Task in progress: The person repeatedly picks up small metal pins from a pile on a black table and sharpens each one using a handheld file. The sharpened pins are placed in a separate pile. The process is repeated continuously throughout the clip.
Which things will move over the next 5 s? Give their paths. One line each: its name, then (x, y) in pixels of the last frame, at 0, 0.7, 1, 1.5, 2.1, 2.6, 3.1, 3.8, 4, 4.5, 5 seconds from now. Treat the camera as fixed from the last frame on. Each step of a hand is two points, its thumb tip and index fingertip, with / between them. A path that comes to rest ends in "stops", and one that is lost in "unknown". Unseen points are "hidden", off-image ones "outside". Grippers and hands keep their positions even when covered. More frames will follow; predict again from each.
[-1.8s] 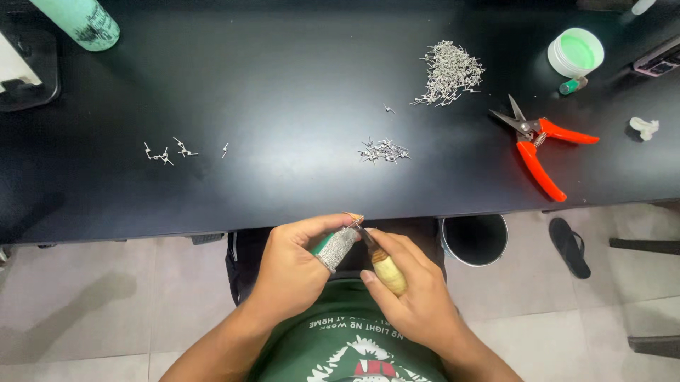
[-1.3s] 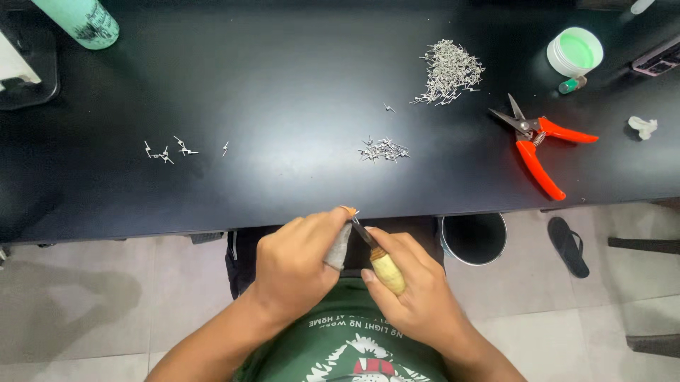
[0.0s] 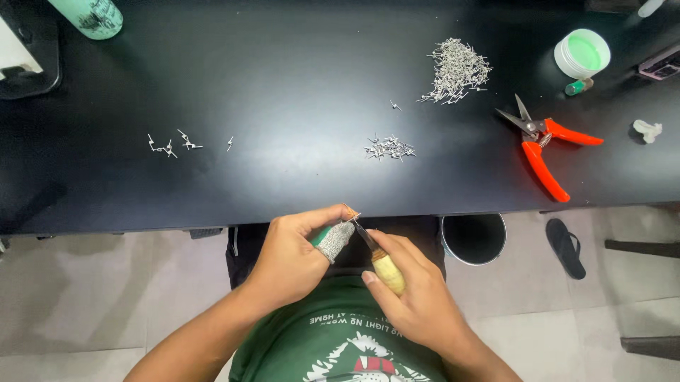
hand file with pale yellow handle: (381, 262) (382, 265) (380, 263) (386, 262) (383, 267) (386, 258) (397, 288) (390, 297) (388, 301) (384, 301) (472, 142)
small metal pin: (355, 218) (353, 216) (357, 222) (352, 217) (350, 228) (350, 263) (351, 318) (347, 316) (347, 316) (343, 313) (283, 234)
left hand: (322, 246)/(359, 225) (317, 247)/(354, 219) (320, 253)/(358, 228) (323, 240)/(349, 226) (344, 228)/(349, 234) (333, 250)/(342, 232) (340, 315)/(335, 316) (337, 299)/(324, 316) (336, 307)/(327, 316) (334, 296)/(322, 310) (267, 168)/(256, 148)
right hand: (368, 274)/(370, 233) (369, 276)/(371, 236) (368, 274)/(370, 234) (372, 276)/(370, 234) (372, 276)/(368, 238) (390, 258)/(375, 228) (409, 290)/(382, 280) (407, 295)/(388, 280) (407, 297)/(387, 284) (405, 303)/(384, 277) (434, 156)/(459, 113)

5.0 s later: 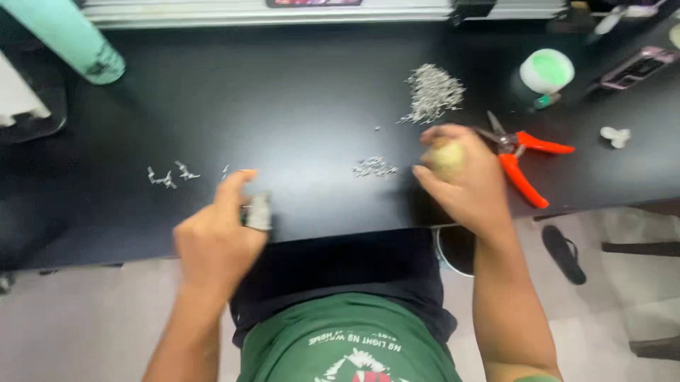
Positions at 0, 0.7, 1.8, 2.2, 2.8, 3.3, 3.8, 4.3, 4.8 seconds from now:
hand file with pale yellow handle: (445, 157) (418, 113) (412, 249) (380, 273) stops
small metal pin: (269, 248) (214, 180) stops
small metal pin: (377, 128) hidden hidden (345, 230) (351, 230) (349, 233) stops
left hand: (257, 192)/(246, 175) (279, 202)/(266, 175) (363, 263)/(377, 248) (342, 250)/(349, 227) (333, 246)/(345, 227) (339, 247)/(346, 231) (320, 254)/(343, 232) (337, 253)/(352, 243) (307, 270)/(348, 238)
right hand: (413, 172)/(431, 132) (387, 124)/(404, 99) (372, 256)/(398, 228) (360, 286)/(366, 245) stops

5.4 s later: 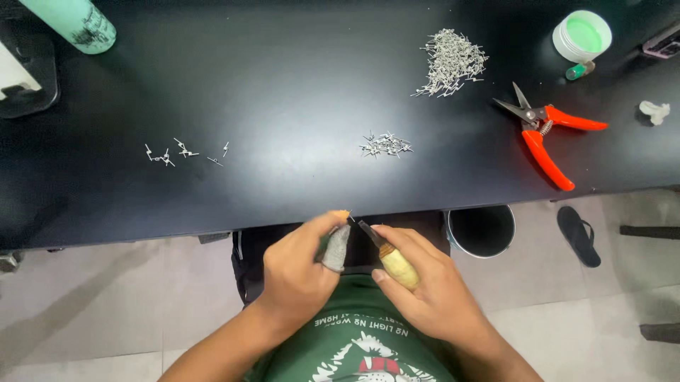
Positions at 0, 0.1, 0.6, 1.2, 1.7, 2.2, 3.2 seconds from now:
hand file with pale yellow handle: (391, 259) (391, 260) (388, 260) (381, 263) (396, 269) (386, 295) (369, 306)
small metal pin: (352, 219) (353, 219) (352, 220) hidden hidden (337, 323) (341, 314)
left hand: (339, 231)/(341, 216) (325, 235)/(344, 222) (325, 241)/(347, 226) (344, 248)/(344, 228) (334, 266)/(332, 254) (327, 316)/(318, 326) (329, 295)/(320, 314)
right hand: (377, 270)/(374, 228) (377, 273)/(374, 230) (375, 272)/(369, 231) (373, 274)/(365, 235) (401, 267)/(383, 244) (397, 294)/(369, 289) (394, 306)/(379, 286)

